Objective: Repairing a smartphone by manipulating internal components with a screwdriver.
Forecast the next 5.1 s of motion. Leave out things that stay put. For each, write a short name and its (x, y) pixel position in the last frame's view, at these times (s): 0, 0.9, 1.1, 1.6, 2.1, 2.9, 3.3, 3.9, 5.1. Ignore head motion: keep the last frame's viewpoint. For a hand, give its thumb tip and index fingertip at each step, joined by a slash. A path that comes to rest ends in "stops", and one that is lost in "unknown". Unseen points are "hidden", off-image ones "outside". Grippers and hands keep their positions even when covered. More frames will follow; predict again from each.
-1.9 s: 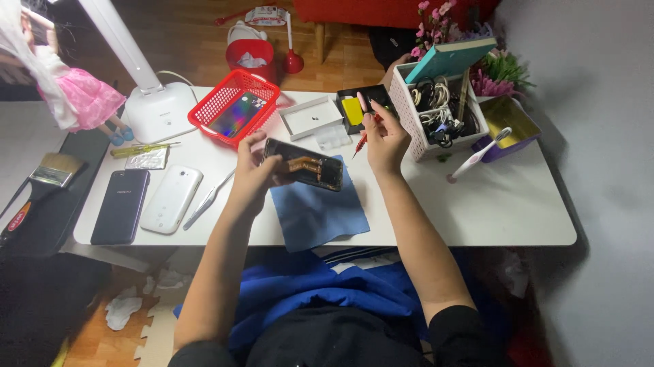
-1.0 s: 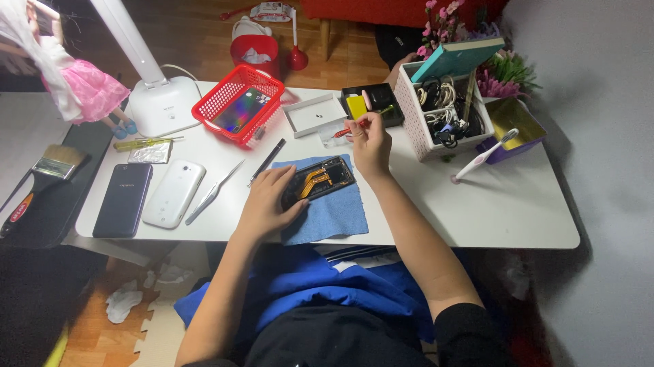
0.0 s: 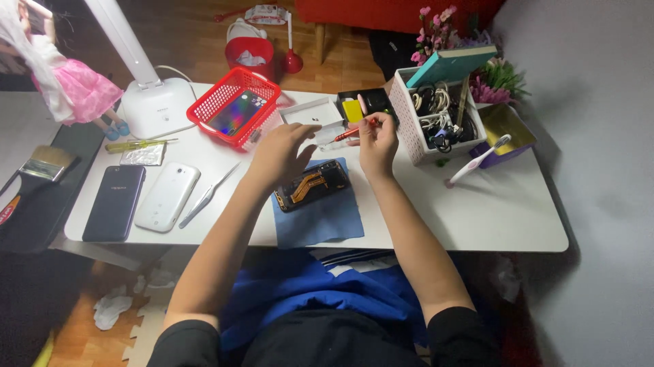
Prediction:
red precision screwdriver: (354, 131) (356, 130) (360, 126) (348, 132) (346, 132) (340, 135) (338, 136) (345, 132) (363, 139)
left hand: (311, 149)/(319, 131) (326, 145)/(328, 131) (320, 131)/(319, 120) (317, 128)/(320, 124) (310, 122)/(317, 122) (267, 104)/(316, 114) (269, 105)/(318, 116) (277, 104)/(321, 117) (320, 160)/(309, 155)
right hand: (365, 119)/(368, 120) (370, 115)/(373, 115) (376, 116)/(379, 116) (353, 129)/(362, 128) (350, 128)/(359, 128) (344, 132)/(351, 131) (343, 132)/(349, 132) (354, 127)/(359, 127) (376, 123)/(374, 120)

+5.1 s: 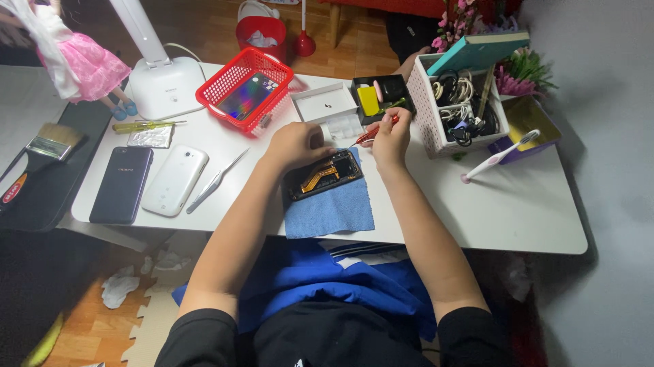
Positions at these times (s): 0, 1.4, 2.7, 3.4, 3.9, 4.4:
red precision screwdriver: (375, 131) (370, 131) (353, 128) stops
right hand: (390, 115)/(388, 111) (385, 114)/(382, 112) (353, 124)/(351, 95) (342, 127)/(352, 99) (348, 122)/(349, 96) (355, 120)/(351, 95)

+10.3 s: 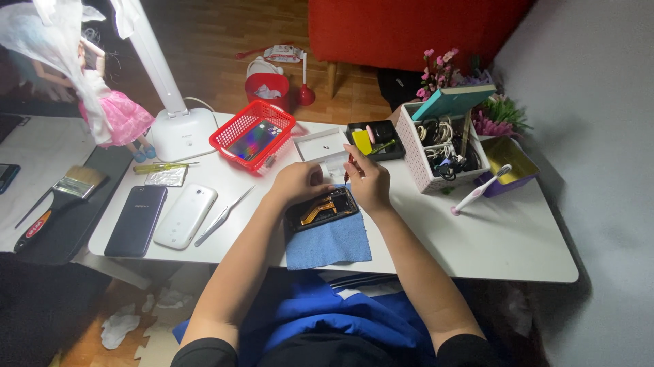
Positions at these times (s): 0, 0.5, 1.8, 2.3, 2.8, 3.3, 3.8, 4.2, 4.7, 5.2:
red precision screwdriver: (348, 168) (350, 168) (353, 162) (350, 163) (350, 165) (354, 161) (365, 160) (359, 165) (353, 169) (352, 169)
right hand: (348, 162)/(346, 144) (347, 161)/(349, 145) (353, 157)/(365, 151) (348, 159)/(361, 155) (348, 160)/(359, 156) (355, 155)/(367, 147) (367, 149)/(378, 141) (360, 154)/(371, 145) (352, 157)/(362, 150) (352, 158)/(362, 150)

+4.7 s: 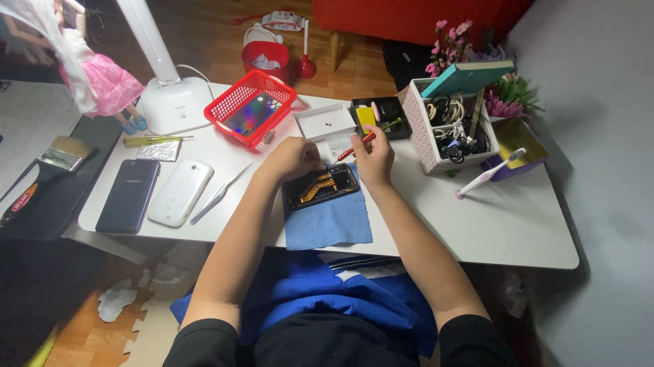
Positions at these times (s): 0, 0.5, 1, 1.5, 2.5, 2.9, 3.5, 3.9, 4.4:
red precision screwdriver: (356, 147) (354, 147) (353, 148) (339, 150) (336, 151) (327, 152) (333, 149) (357, 136) (342, 146)
right hand: (356, 135)/(366, 127) (356, 135)/(366, 128) (353, 137)/(363, 126) (335, 147)/(337, 124) (334, 145)/(338, 120) (329, 148)/(325, 144) (341, 153)/(339, 147) (353, 139)/(352, 137) (337, 147)/(339, 145)

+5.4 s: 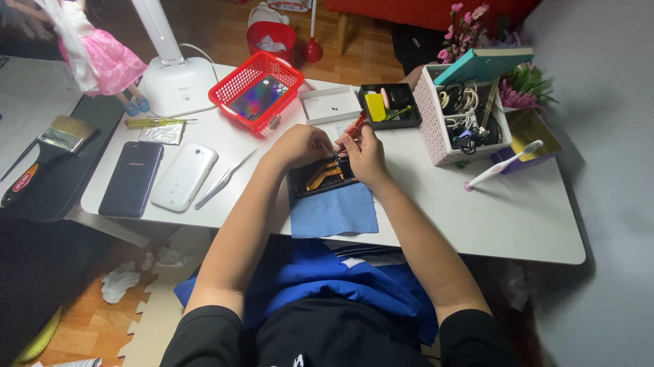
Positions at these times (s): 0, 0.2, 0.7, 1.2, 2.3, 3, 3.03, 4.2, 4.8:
right hand: (346, 133)/(347, 132) (345, 134)/(347, 132) (343, 134)/(346, 133) (336, 139)/(342, 110) (345, 133)/(345, 106) (335, 137)/(342, 113) (337, 136)/(343, 110) stops

